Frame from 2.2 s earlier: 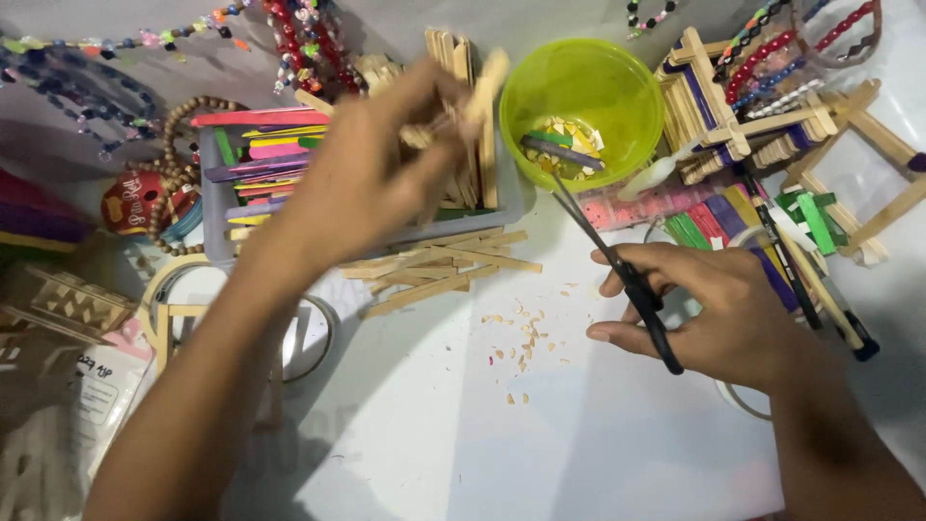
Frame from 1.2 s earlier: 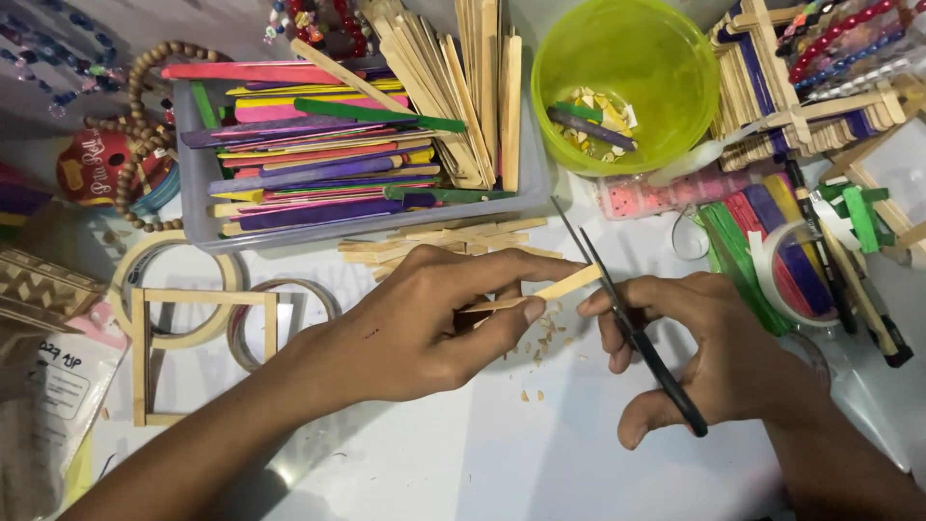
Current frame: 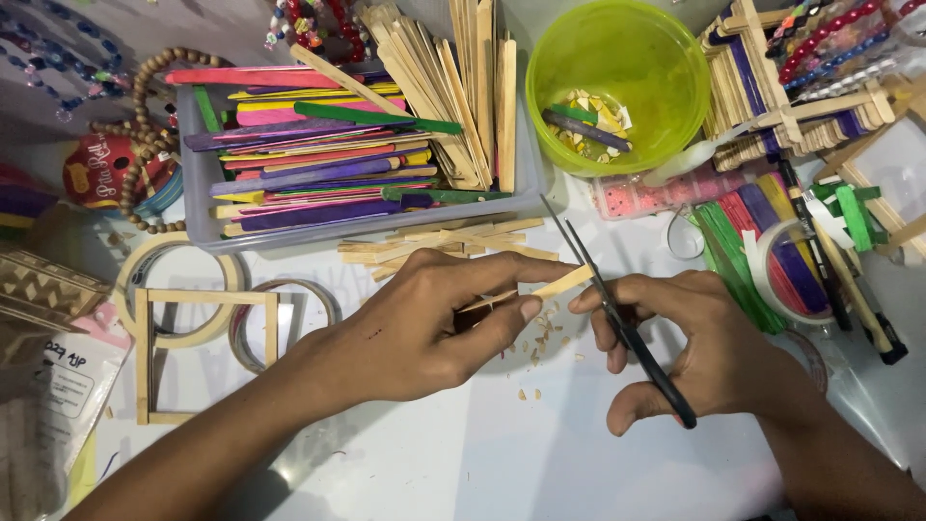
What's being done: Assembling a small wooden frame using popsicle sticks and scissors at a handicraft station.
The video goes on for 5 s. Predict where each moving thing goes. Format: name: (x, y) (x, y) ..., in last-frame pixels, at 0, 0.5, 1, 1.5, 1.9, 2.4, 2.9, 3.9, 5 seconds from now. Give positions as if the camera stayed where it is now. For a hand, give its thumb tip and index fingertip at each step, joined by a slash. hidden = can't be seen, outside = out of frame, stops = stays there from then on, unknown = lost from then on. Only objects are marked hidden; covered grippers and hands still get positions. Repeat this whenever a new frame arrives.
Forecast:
black and red scissors: (619, 318) (615, 312) (615, 319) (618, 322) (616, 323) (664, 297) (653, 293) (604, 349) (557, 451)
pair of plain popsicle sticks: (535, 294) (533, 292) (541, 304) (546, 313) (545, 314) (560, 347) (564, 351) hidden (535, 309)
left hand: (530, 303)/(574, 271) (527, 302)/(574, 270) (531, 311)/(589, 282) (532, 322)/(592, 279) (534, 327)/(592, 282) (553, 360)/(584, 340) (575, 362)/(579, 386) (553, 313)/(544, 386) (531, 282)/(544, 316)
right hand: (615, 434)/(581, 312) (596, 426)/(579, 305) (605, 441)/(579, 313) (602, 451)/(593, 329) (593, 443)/(603, 340) (596, 347)/(618, 287) (593, 340)/(613, 282) (564, 344)/(589, 307) (553, 411)/(546, 402)

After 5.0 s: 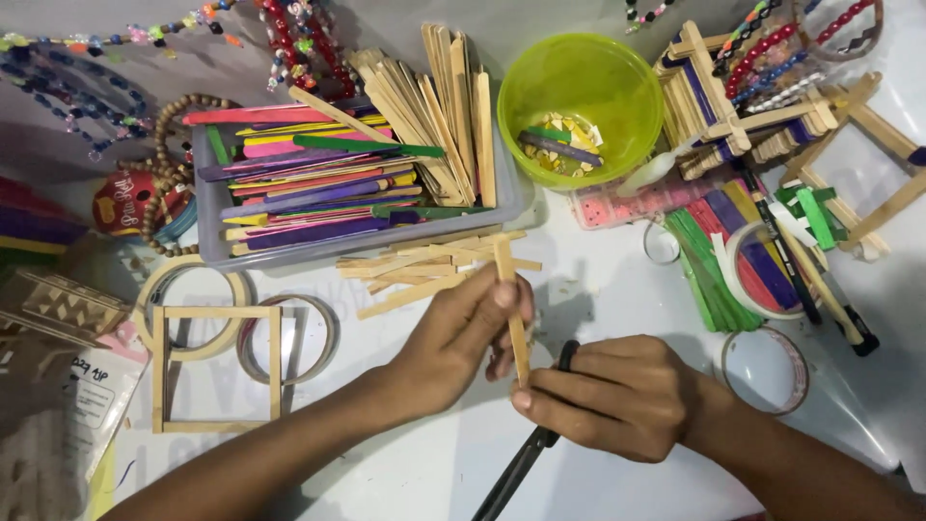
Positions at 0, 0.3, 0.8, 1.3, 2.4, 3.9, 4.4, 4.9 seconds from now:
black and red scissors: (535, 441) (535, 433) (620, 339) (605, 348) (599, 352) (621, 335) (600, 317) (631, 265)
pair of plain popsicle sticks: (512, 311) (520, 324) (509, 353) (513, 367) (508, 372) (519, 353) (455, 274) (451, 274)
left hand: (507, 286)/(524, 319) (517, 310)/(528, 337) (516, 342)/(516, 371) (523, 362)/(516, 386) (521, 363)/(510, 392) (516, 372)/(489, 384) (459, 302)/(420, 320) (450, 292)/(423, 302)
right hand: (532, 404)/(524, 396) (533, 400)/(522, 386) (619, 458)/(584, 329) (641, 481)/(577, 353) (636, 474)/(569, 356) (637, 455)/(593, 333) (624, 386)/(590, 300) (654, 334)/(639, 250)

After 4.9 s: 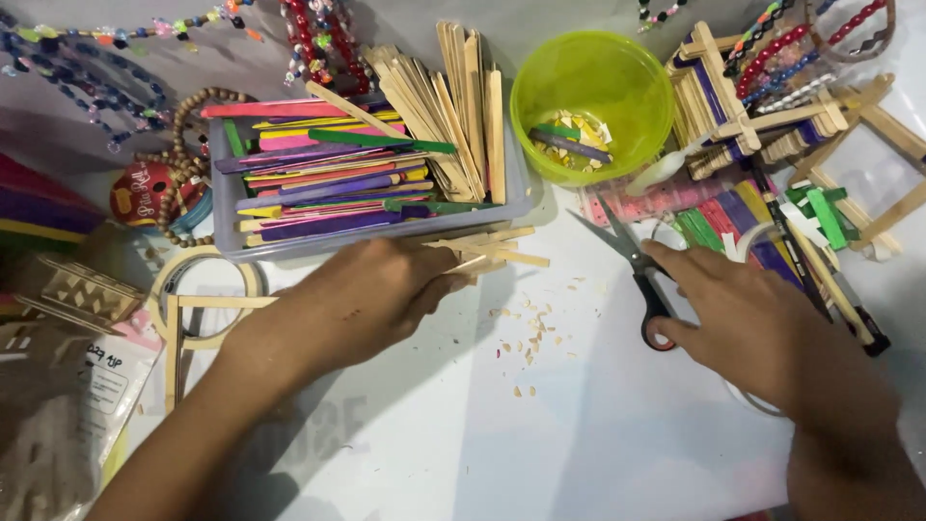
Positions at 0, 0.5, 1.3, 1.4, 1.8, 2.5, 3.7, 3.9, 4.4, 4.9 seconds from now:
black and red scissors: (638, 262) (637, 261) (633, 262) (631, 258) (629, 256) (627, 258) (612, 266) stops
pile of trimmed plain sticks: (470, 250) (454, 255) (439, 265) (437, 264) (437, 265) (427, 271) stops
left hand: (459, 283)/(432, 293) (400, 291)/(432, 263) (443, 273)/(473, 256) (436, 273)/(467, 257) (440, 277)/(473, 261) (445, 276)/(475, 261) (445, 283)/(474, 266) (445, 281)/(475, 264) (445, 279)/(472, 269) (456, 284)/(477, 274)
right hand: (660, 331)/(646, 247) (671, 312)/(645, 260) (671, 320)/(642, 257) (678, 314)/(644, 256) (673, 306)/(638, 252) (675, 307)/(646, 249) (522, 350)/(490, 340) (538, 358)/(511, 347) (558, 362)/(548, 292) (558, 360)/(544, 308)

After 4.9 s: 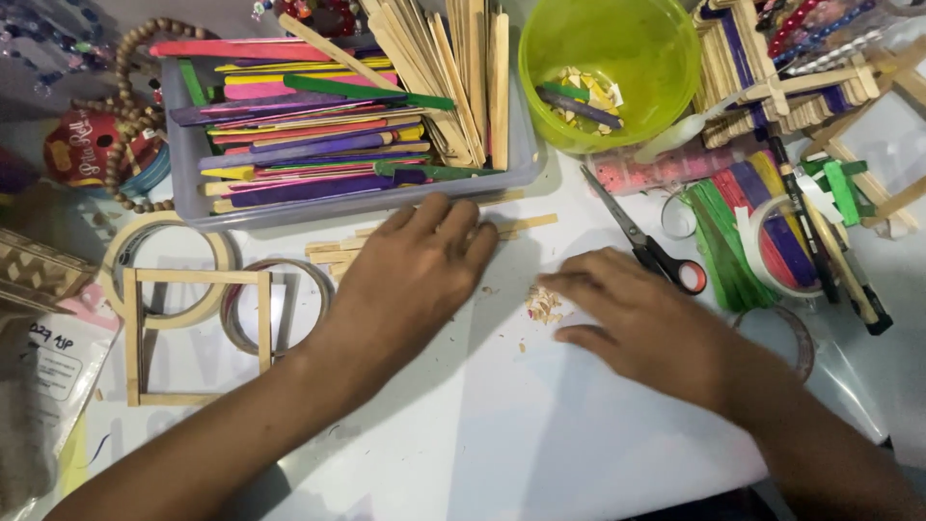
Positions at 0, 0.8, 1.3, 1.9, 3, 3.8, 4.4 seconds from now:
small heap of wood chips: (543, 304) (544, 304) (538, 299) (540, 303) (546, 301) (546, 302) (588, 87)
left hand: (451, 256)/(473, 246) (513, 344)/(505, 311) (496, 300)/(496, 299) (489, 303)/(515, 286) (454, 296)/(481, 288) (456, 310)/(481, 299) (449, 305)/(480, 296)
right hand: (556, 337)/(543, 283) (607, 293)/(609, 290) (578, 301)/(578, 298) (569, 337)/(586, 288) (567, 317)/(525, 308) (546, 301)/(558, 320) (626, 91)/(618, 99)

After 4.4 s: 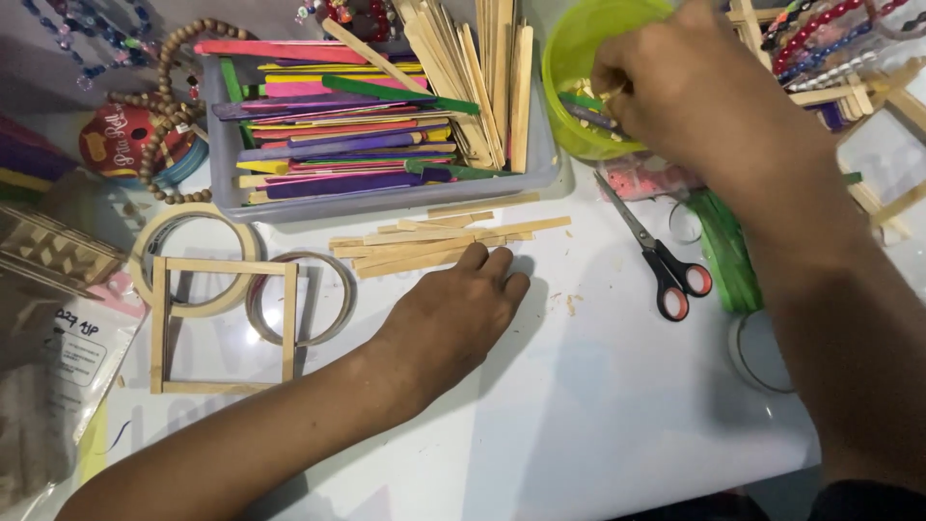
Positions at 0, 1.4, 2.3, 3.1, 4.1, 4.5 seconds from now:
square popsicle stick frame: (223, 326) (223, 326) (232, 332) (499, 465) (543, 292) (536, 264)
left hand: (466, 304)/(496, 296) (407, 342)/(462, 307) (265, 413)/(279, 386) (399, 348)/(426, 354) (455, 228)/(470, 207) (439, 214)/(444, 191)
right hand: (640, 103)/(633, 110) (605, 323)/(563, 321) (617, 259)/(611, 252) (633, 66)/(623, 72) (539, 239)/(518, 223) (635, 246)/(644, 181)

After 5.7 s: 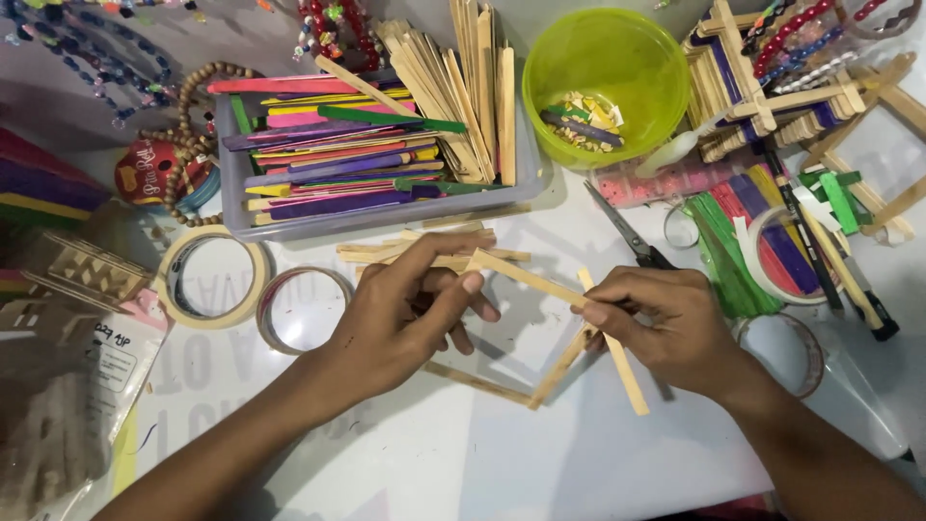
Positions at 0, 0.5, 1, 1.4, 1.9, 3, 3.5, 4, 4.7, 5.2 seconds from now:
square popsicle stick frame: (509, 329) (508, 285) (514, 250) (547, 281) (509, 375) (545, 288) (564, 291) (578, 280) (568, 298) (562, 311)
single trimmed plain stick: (613, 343) (639, 271) (627, 287) (665, 282) (602, 326) (570, 304) (592, 321) (606, 316) (585, 326) (579, 339)
left hand: (476, 284)/(484, 258) (444, 254)/(433, 248) (428, 259)/(408, 252) (475, 314)/(462, 300) (526, 349)/(537, 333) (511, 309)/(533, 298) (517, 296)/(534, 282) (540, 320)/(556, 285) (549, 336)/(562, 300) (537, 346)/(560, 319)
right hand: (588, 310)/(582, 310) (642, 267)/(650, 216) (628, 273)/(628, 265) (662, 268)/(678, 261) (585, 336)/(596, 321) (577, 309)/(587, 297) (594, 345)/(614, 320) (580, 340)/(594, 322) (573, 342)/(592, 326) (572, 347)/(588, 335)

